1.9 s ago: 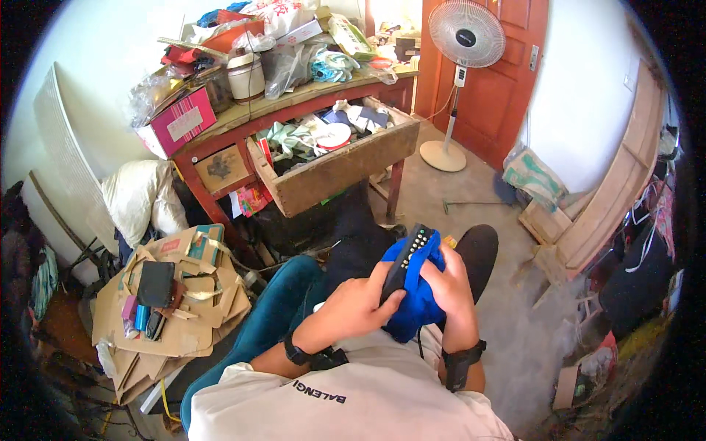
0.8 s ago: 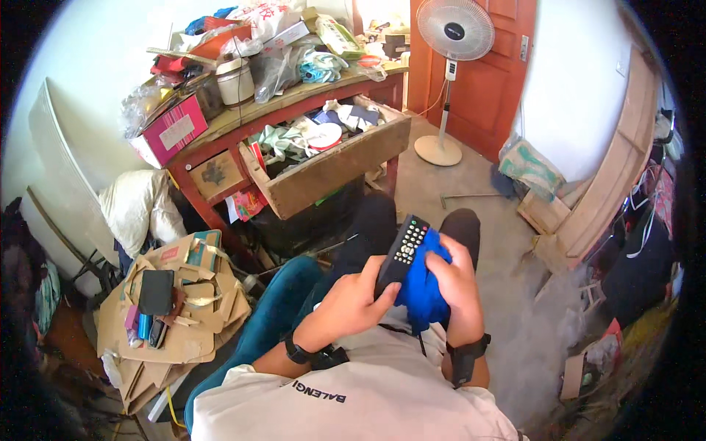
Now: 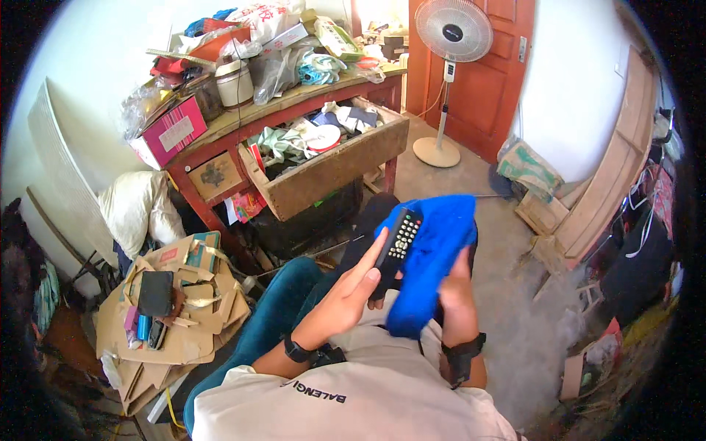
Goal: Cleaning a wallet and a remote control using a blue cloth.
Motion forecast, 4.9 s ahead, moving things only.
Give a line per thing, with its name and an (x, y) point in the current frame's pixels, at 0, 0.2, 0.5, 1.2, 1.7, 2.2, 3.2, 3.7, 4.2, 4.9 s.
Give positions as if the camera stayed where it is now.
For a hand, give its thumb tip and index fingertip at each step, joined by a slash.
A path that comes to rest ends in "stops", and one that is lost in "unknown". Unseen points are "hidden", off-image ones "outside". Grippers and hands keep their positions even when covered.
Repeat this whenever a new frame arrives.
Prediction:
black remote control: (397, 249) (406, 254) (415, 254) (410, 253) (409, 255) (409, 247) (441, 268) (448, 298) (439, 301) (417, 281)
blue cloth: (432, 256) (398, 258) (430, 254) (414, 248) (420, 255) (420, 255) (453, 299) (460, 331) (448, 346) (425, 313)
left hand: (377, 269)/(382, 234) (389, 282)/(399, 240) (398, 292)/(409, 250) (383, 288)/(389, 265) (379, 287)/(389, 263) (384, 290)/(371, 246) (403, 285)/(404, 243) (418, 292)/(431, 254) (416, 287)/(428, 252) (403, 285)/(412, 254)
right hand: (420, 268)/(444, 218) (391, 286)/(424, 220) (438, 237)/(457, 211) (407, 269)/(431, 213) (457, 231)/(442, 214) (427, 246)/(439, 211) (463, 284)/(484, 251) (468, 312)/(470, 315) (459, 349)/(451, 315) (419, 294)/(423, 285)

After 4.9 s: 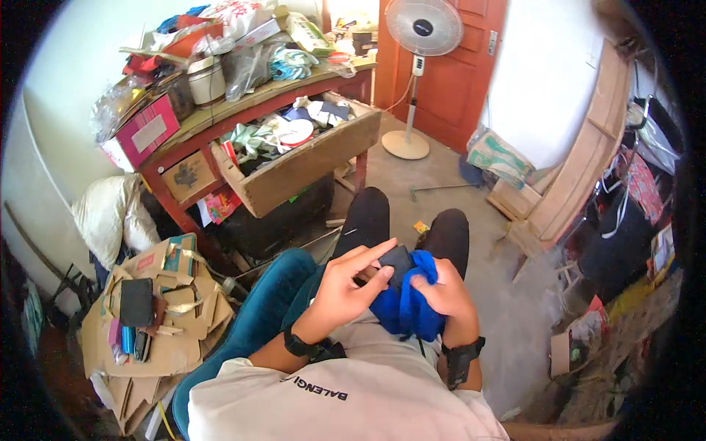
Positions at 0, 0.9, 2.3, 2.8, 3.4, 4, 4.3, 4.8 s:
black remote control: (402, 268) (351, 241) (347, 245) (349, 244) (380, 251) (370, 246) (387, 247) (413, 281)
blue cloth: (411, 300) (386, 275) (380, 282) (384, 286) (394, 285) (419, 286) (442, 286) (433, 302)
left hand: (387, 273)/(394, 241) (335, 249)/(318, 222) (335, 252)/(319, 223) (315, 246)/(296, 216) (351, 252)/(333, 213) (340, 240)/(335, 213) (355, 249)/(344, 212) (399, 295)/(403, 255)
right hand: (404, 281)/(407, 272) (372, 245)/(380, 241) (359, 275)/(365, 249) (400, 279)/(377, 238) (390, 270)/(392, 245) (415, 294)/(423, 250) (449, 306)/(470, 261) (431, 312)/(445, 266)

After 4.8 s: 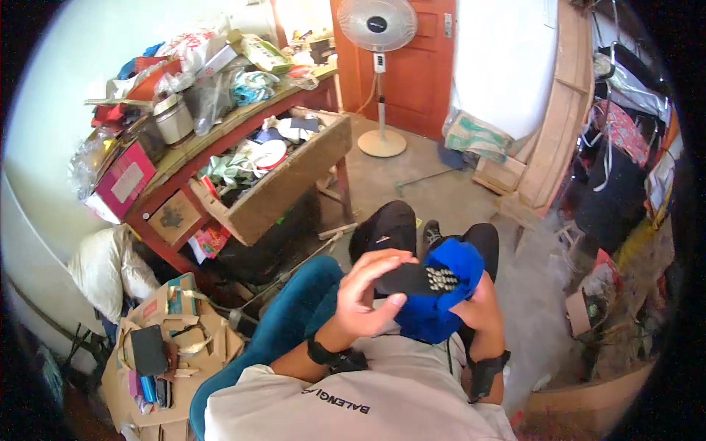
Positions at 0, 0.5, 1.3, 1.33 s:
black remote control: (415, 280) (396, 281) (337, 266) (338, 267)
blue cloth: (439, 295) (417, 305) (376, 287) (375, 286)
left hand: (404, 296)/(399, 257) (408, 300)/(401, 257) (336, 270)/(307, 236) (340, 269)/(312, 236)
right hand: (439, 305)/(444, 258) (414, 313)/(397, 268) (379, 292)/(355, 258) (375, 291)/(354, 255)

